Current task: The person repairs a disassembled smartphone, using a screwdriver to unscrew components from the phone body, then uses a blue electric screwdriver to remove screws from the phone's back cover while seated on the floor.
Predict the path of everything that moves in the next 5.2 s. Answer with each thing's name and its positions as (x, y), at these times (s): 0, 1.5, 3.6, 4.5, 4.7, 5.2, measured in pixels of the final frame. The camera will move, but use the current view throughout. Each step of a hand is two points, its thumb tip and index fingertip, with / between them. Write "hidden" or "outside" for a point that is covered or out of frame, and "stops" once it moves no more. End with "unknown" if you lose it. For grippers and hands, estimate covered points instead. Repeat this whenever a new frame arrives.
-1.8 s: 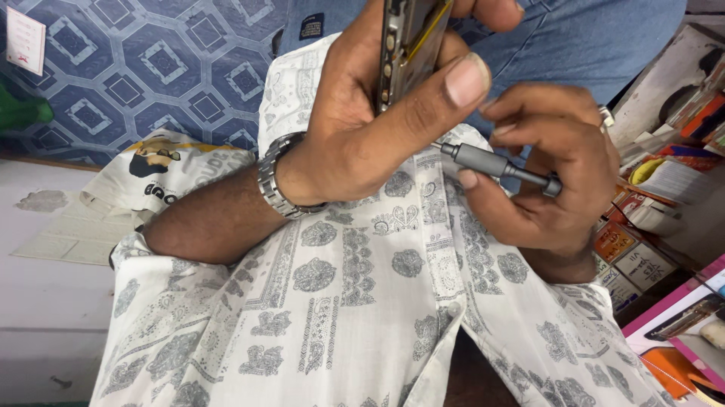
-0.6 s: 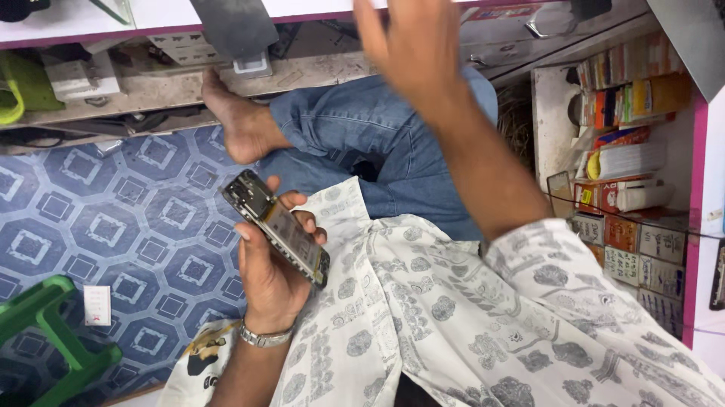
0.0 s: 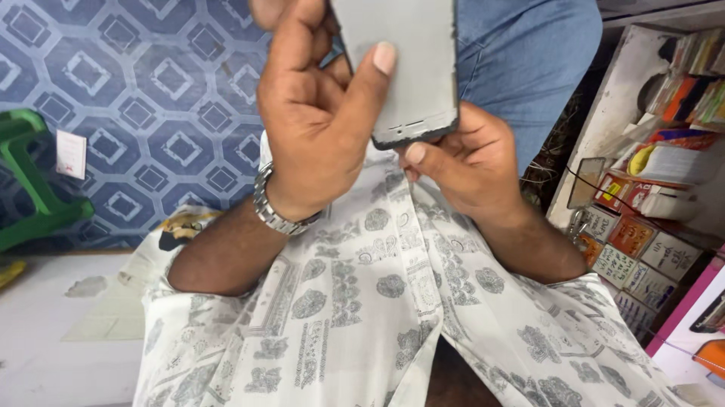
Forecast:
disassembled smartphone body: (403, 51) (280, 103) (324, 114) (330, 83) (329, 87) (334, 95)
gray precision screwdriver: hidden hidden hidden (440, 180) (436, 182) (425, 180)
left hand: (376, 59)/outside (305, 90)/(333, 71) (251, 73)/(366, 47) (254, 51)/(366, 52) (259, 60)/(367, 60) (278, 69)/(375, 64)
right hand: (418, 150)/(413, 128) (381, 170)/(371, 181) outside (424, 185)/(437, 163) (424, 188)/(439, 167) (412, 189)/(421, 170)

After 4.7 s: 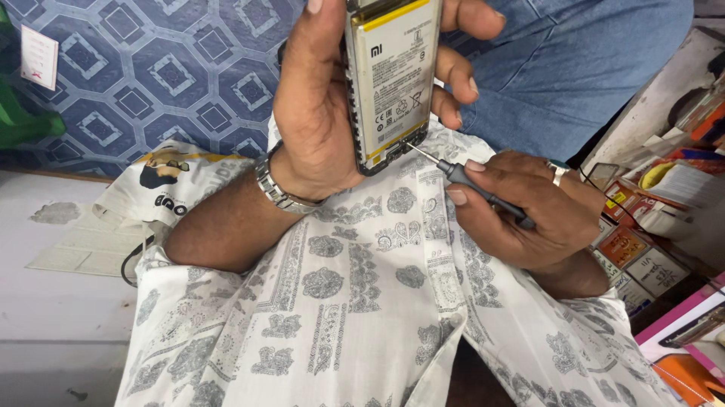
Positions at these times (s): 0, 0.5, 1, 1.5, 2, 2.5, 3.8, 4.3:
disassembled smartphone body: (392, 66) (395, 75) (405, 85) (409, 87) (412, 87) (412, 87) (406, 84) (399, 76)
gray precision screwdriver: (473, 187) (465, 185) (462, 173) (470, 177) (473, 180) (475, 179) (481, 193) (482, 200)
left hand: (319, 19)/(439, 39) (340, 34)/(446, 44) (358, 36)/(453, 46) (364, 40)/(459, 38) (369, 43)/(459, 40) (372, 37)/(463, 39) (346, 34)/(446, 54) (321, 23)/(439, 49)
right hand: (459, 190)/(482, 172) (448, 190)/(464, 173) (446, 177)/(466, 160) (445, 177)/(473, 159) (448, 191)/(485, 160) (451, 181)/(474, 168) (465, 195)/(480, 176) (464, 201)/(479, 184)

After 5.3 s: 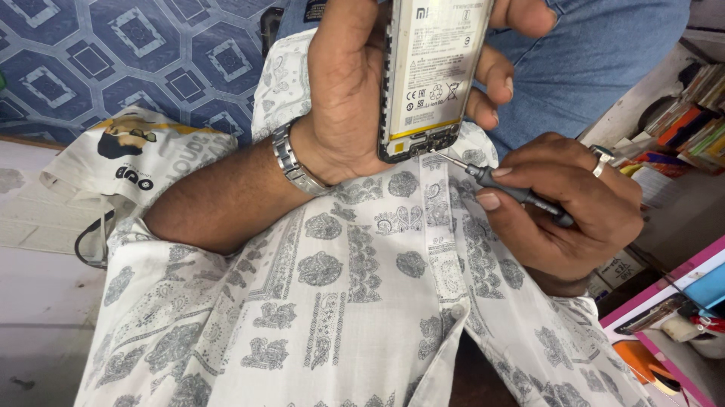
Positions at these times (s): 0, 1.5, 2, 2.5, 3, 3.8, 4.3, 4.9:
disassembled smartphone body: (437, 45) (439, 65) (437, 69) (441, 68) (439, 70) (438, 62) (434, 57) (400, 24)
gray precision screwdriver: (505, 188) (492, 187) (489, 182) (499, 174) (490, 175) (484, 173) (486, 175) outside
left hand: outside/(485, 18) (388, 17)/(479, 44) (397, 22)/(485, 48) (400, 16)/(489, 43) (394, 12)/(486, 44) outside/(489, 31) outside/(481, 28) outside
right hand: (484, 190)/(506, 173) (475, 190)/(494, 174) (485, 180)/(502, 164) (481, 179)/(524, 159) (481, 169)/(510, 155) (488, 166)/(501, 160) (472, 172)/(494, 159) (718, 48)/outside

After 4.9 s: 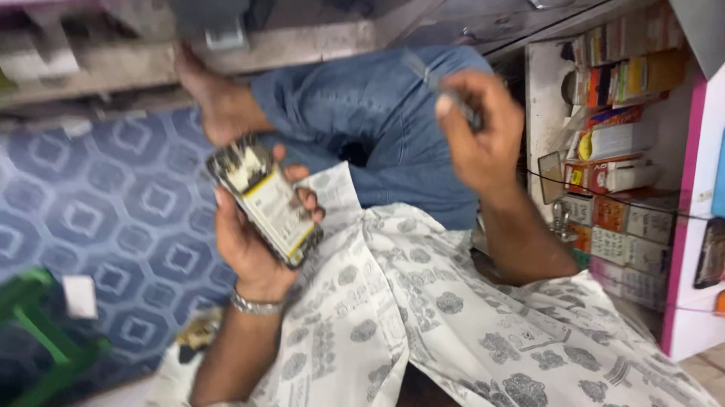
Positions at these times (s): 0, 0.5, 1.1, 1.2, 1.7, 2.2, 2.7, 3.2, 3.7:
disassembled smartphone body: (264, 201) (284, 226) (391, 176) (400, 181) (422, 197) (423, 212) (423, 238) (368, 232) (294, 227)
left hand: (212, 194)/(277, 152) (244, 227)/(283, 179) (376, 207)/(352, 157) (384, 217)/(363, 165) (397, 238)/(378, 187) (393, 241)/(380, 198) (357, 241)/(371, 214) (291, 207)/(348, 177) (229, 207)/(291, 169)

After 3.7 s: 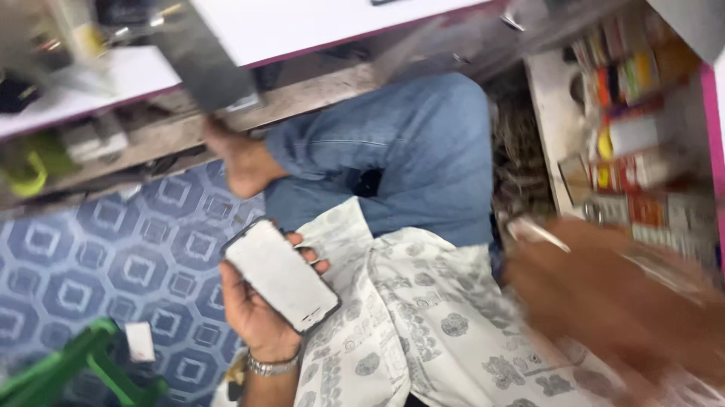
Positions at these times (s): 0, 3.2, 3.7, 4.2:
disassembled smartphone body: (281, 276) (281, 254) (283, 259) (296, 254)
left hand: (219, 266)/(273, 223) (226, 237)/(269, 208) (228, 244)/(268, 212) (243, 237)/(285, 207)

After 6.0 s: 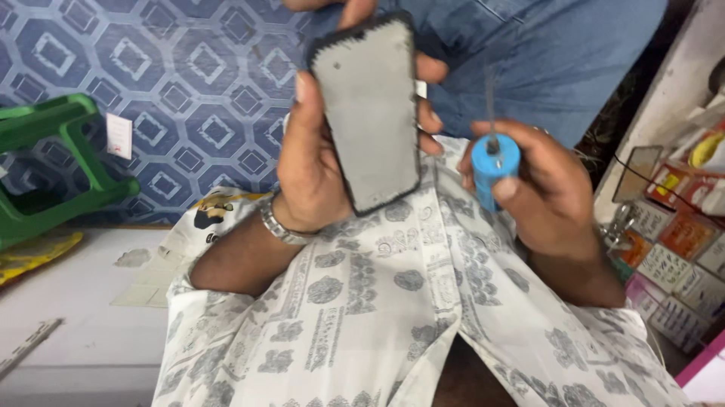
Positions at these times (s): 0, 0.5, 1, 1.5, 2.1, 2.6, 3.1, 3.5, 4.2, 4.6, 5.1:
disassembled smartphone body: (369, 115) (396, 204) (395, 205) (389, 204) (393, 194) (392, 193) (392, 193) (394, 194) (398, 196) (396, 195) (392, 184)
blue electric screwdriver: (495, 165) (519, 177) (516, 185) (500, 190) (494, 182) (491, 183) (489, 185) (487, 186) (487, 187) (491, 186) (494, 188)
left hand: (292, 75)/(368, 18) (327, 178)/(423, 101) (339, 192)/(432, 113) (365, 176)/(416, 120) (390, 170)/(406, 138) (389, 165)/(402, 141) (393, 167)/(403, 143) (394, 164)/(403, 145) (394, 168)/(407, 146) (394, 168)/(406, 144) (393, 169)/(402, 135)
right hand: (500, 176)/(483, 132) (497, 196)/(521, 140) (494, 196)/(518, 146) (484, 206)/(498, 152) (484, 194)/(496, 147) (481, 195)/(490, 149) (480, 198)/(490, 153) (478, 196)/(488, 152) (478, 200)/(488, 155) (485, 200)/(493, 152) (490, 203)/(496, 153)

